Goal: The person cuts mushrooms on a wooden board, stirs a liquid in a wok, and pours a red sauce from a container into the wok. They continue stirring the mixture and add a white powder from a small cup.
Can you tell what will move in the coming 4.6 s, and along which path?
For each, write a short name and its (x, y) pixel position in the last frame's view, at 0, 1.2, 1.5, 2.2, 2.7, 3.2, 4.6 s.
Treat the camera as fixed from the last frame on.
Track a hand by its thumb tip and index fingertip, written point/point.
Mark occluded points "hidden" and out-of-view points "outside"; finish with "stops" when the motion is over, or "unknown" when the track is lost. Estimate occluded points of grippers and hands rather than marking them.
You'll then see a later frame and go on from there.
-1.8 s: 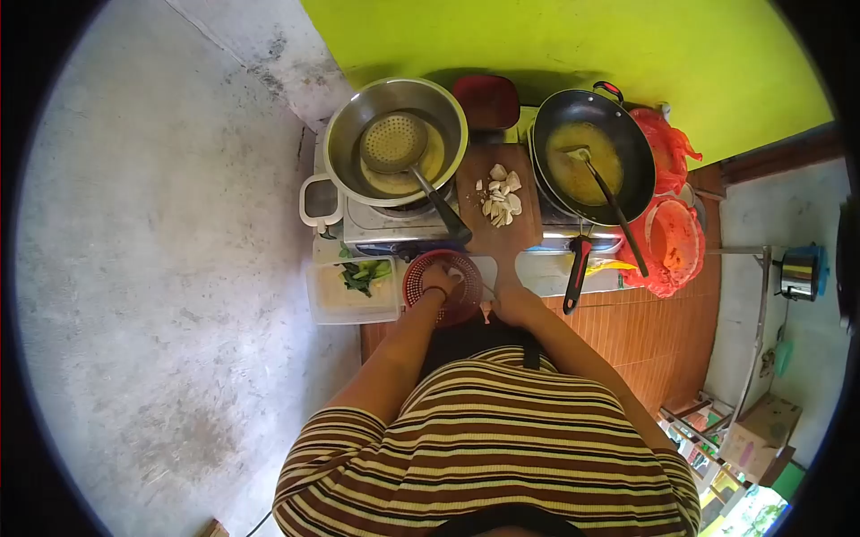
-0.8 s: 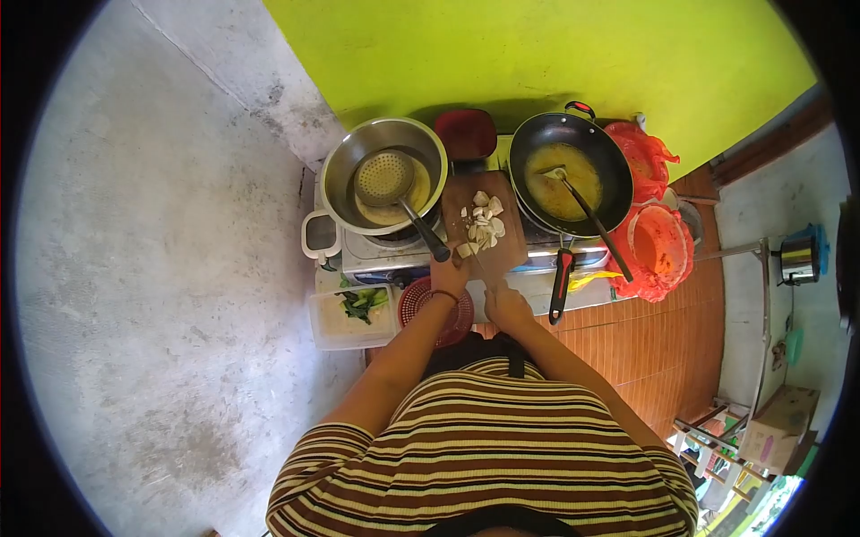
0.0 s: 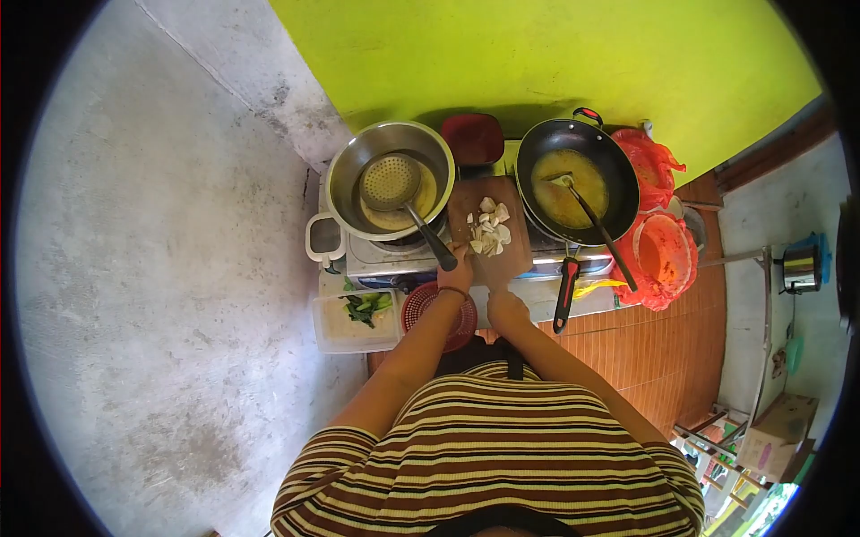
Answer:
metal spatula with long dark handle: (593, 220) (593, 220) (593, 220) (593, 220) (593, 220) (593, 220) (611, 214)
kitchen knife: (484, 270) (474, 269) (454, 289) (436, 312) (438, 304) hidden (459, 303)
left hand: (465, 254)/(466, 245) (450, 263)/(449, 248) (422, 291)/(416, 278) (422, 318)/(415, 306) (432, 313)/(429, 301) (465, 302)/(467, 290) (580, 278)/(555, 275)
right hand: (490, 296)/(502, 293) (488, 300)/(496, 290) (479, 314)/(485, 298) (450, 303)/(450, 299) (451, 309)/(450, 302) (490, 297)/(490, 289) (645, 252)/(636, 238)

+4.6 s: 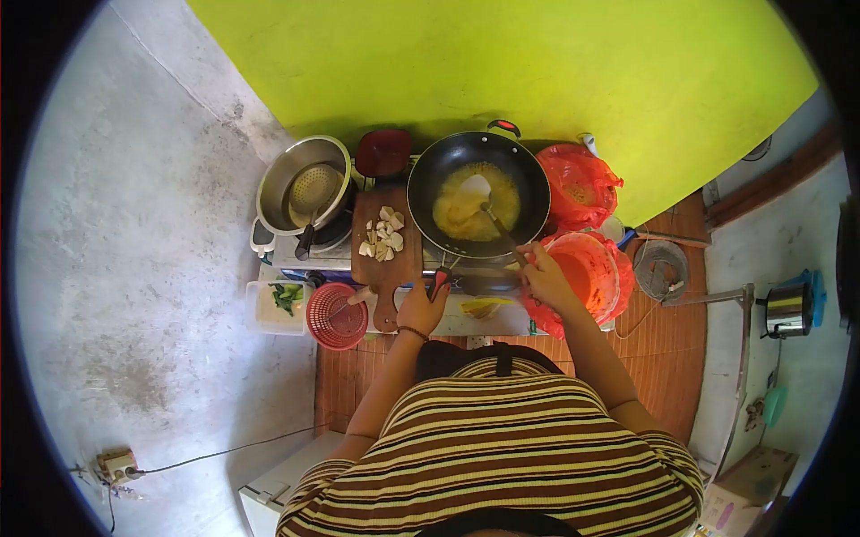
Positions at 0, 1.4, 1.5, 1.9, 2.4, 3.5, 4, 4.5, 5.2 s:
metal spatula with long dark handle: (499, 226) (508, 230) (506, 236) (516, 219) (507, 243) (487, 214) stops
small clear plastic cup: (611, 228) (611, 228) (611, 228) (611, 228) (611, 228) (611, 228) (609, 228) (634, 202) (503, 188)
left hand: (448, 288)/(428, 283) (446, 287)/(438, 289) (449, 291)/(436, 284) (463, 279)/(440, 250) (448, 285)/(426, 254) (589, 244)/(588, 220) (619, 238)/(610, 218) (607, 229)/(614, 202) (486, 254)/(474, 225)
right hand: (528, 267)/(522, 252) (539, 266)/(533, 254) (537, 267)/(529, 257) (540, 264)/(540, 245) (531, 269)/(526, 259) (611, 251)/(617, 243) (599, 240)/(619, 217) (623, 212)/(647, 189) (510, 211)/(504, 168)

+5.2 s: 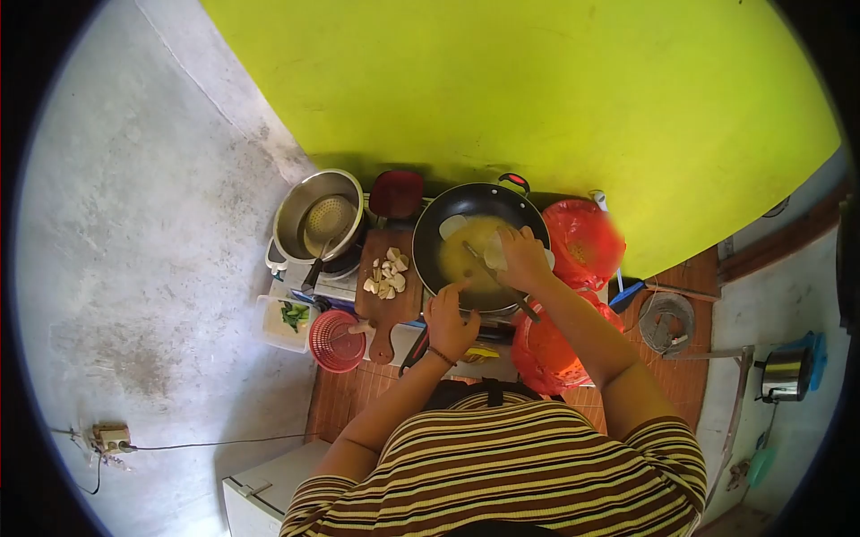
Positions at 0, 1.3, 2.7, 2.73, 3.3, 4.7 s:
metal spatula with long dark handle: (485, 264) (485, 264) (485, 264) (485, 264) (483, 268) (519, 278)
small clear plastic cup: (500, 250) (545, 245) (607, 291) stops
left hand: (474, 313)/(466, 285) (504, 304)/(505, 272) (568, 324)/(577, 300) (562, 324)/(572, 300) (449, 334)/(447, 308) (432, 342)/(430, 317)
right hand: (504, 272)/(503, 231) (539, 265)/(560, 223) (600, 280)/(611, 270) (588, 285)/(598, 277) (507, 301)/(516, 295) (526, 323)/(527, 306)

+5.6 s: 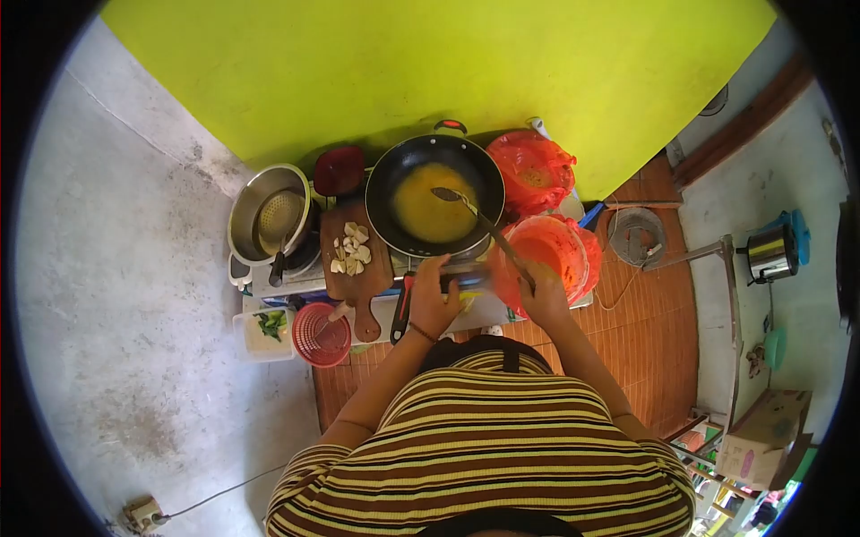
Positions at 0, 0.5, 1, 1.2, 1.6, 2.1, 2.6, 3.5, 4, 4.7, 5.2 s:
metal spatula with long dark handle: (488, 227) (467, 235) (454, 216) (465, 212) (470, 216) (472, 217) (473, 216) (504, 215) (600, 259) (585, 253) (586, 243)
left hand: (456, 286)/(445, 258) (422, 304)/(427, 307) (449, 291)/(438, 297) (449, 287)/(440, 296) (449, 289)/(439, 297) (448, 288)/(439, 295) (450, 287)/(439, 297) (456, 283)/(442, 286) (510, 278)/(501, 260) (513, 277)/(507, 261) (513, 274)/(509, 257)
right hand: (526, 279)/(521, 258) (507, 275)/(501, 261) (496, 256)/(491, 243) (506, 255)/(501, 242) (510, 259)/(504, 246) (507, 261)/(504, 247) (510, 260)/(506, 247) (543, 268)/(538, 252) (621, 308)/(618, 289) (598, 296)/(593, 286) (599, 292)/(594, 285)

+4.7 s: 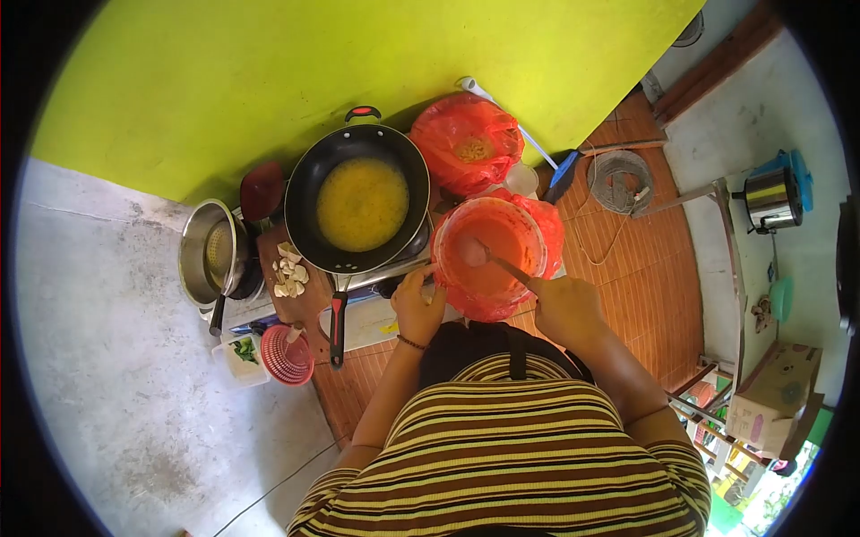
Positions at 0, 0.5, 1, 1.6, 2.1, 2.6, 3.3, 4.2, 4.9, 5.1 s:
metal spatula with long dark handle: (508, 268) (507, 261) (503, 266) (502, 272) (504, 279) (505, 279) (510, 287) (504, 282) (511, 287) (515, 289)
right hand: (546, 305)/(541, 290) (546, 300)/(542, 288) (538, 301)/(534, 291) (541, 305)/(534, 293) (543, 312)/(537, 297) (544, 313)/(536, 300) (561, 317)/(550, 307) (539, 315)/(533, 302) (557, 317)/(547, 309) (563, 319)/(553, 306)

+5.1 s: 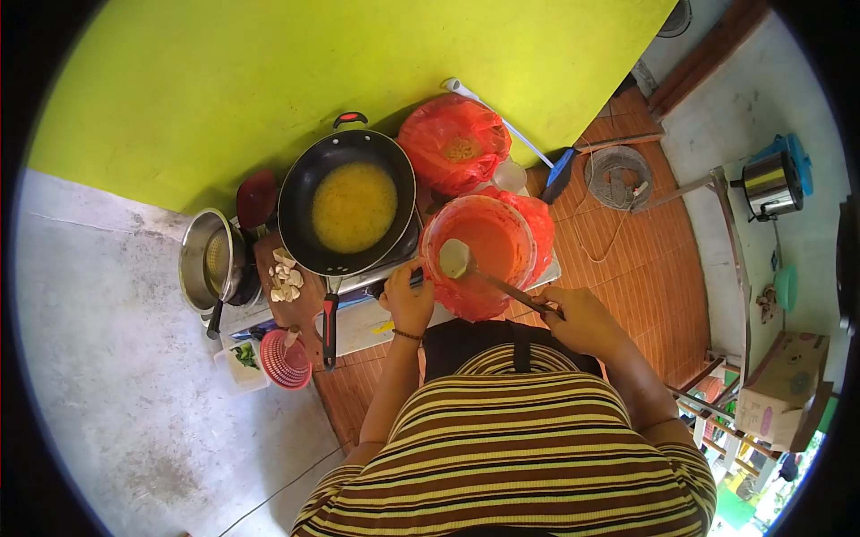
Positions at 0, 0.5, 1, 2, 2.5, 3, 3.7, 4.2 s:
metal spatula with long dark handle: (499, 283) (496, 279) (490, 272) (428, 236) (356, 227) (348, 231) (340, 243) (353, 233)
left hand: (429, 279)/(423, 261) (428, 280)/(423, 261) (432, 281)/(427, 259) (376, 279)/(370, 260) (348, 298)/(338, 281) (326, 311)/(319, 293) (329, 319)/(312, 297) (335, 317)/(322, 301)
right hand: (549, 313)/(539, 300) (545, 307)/(535, 297) (529, 303)/(523, 293) (496, 281)/(488, 263) (405, 249)/(399, 237) (397, 254)/(393, 242) (388, 267)/(382, 256) (394, 261)/(390, 247)

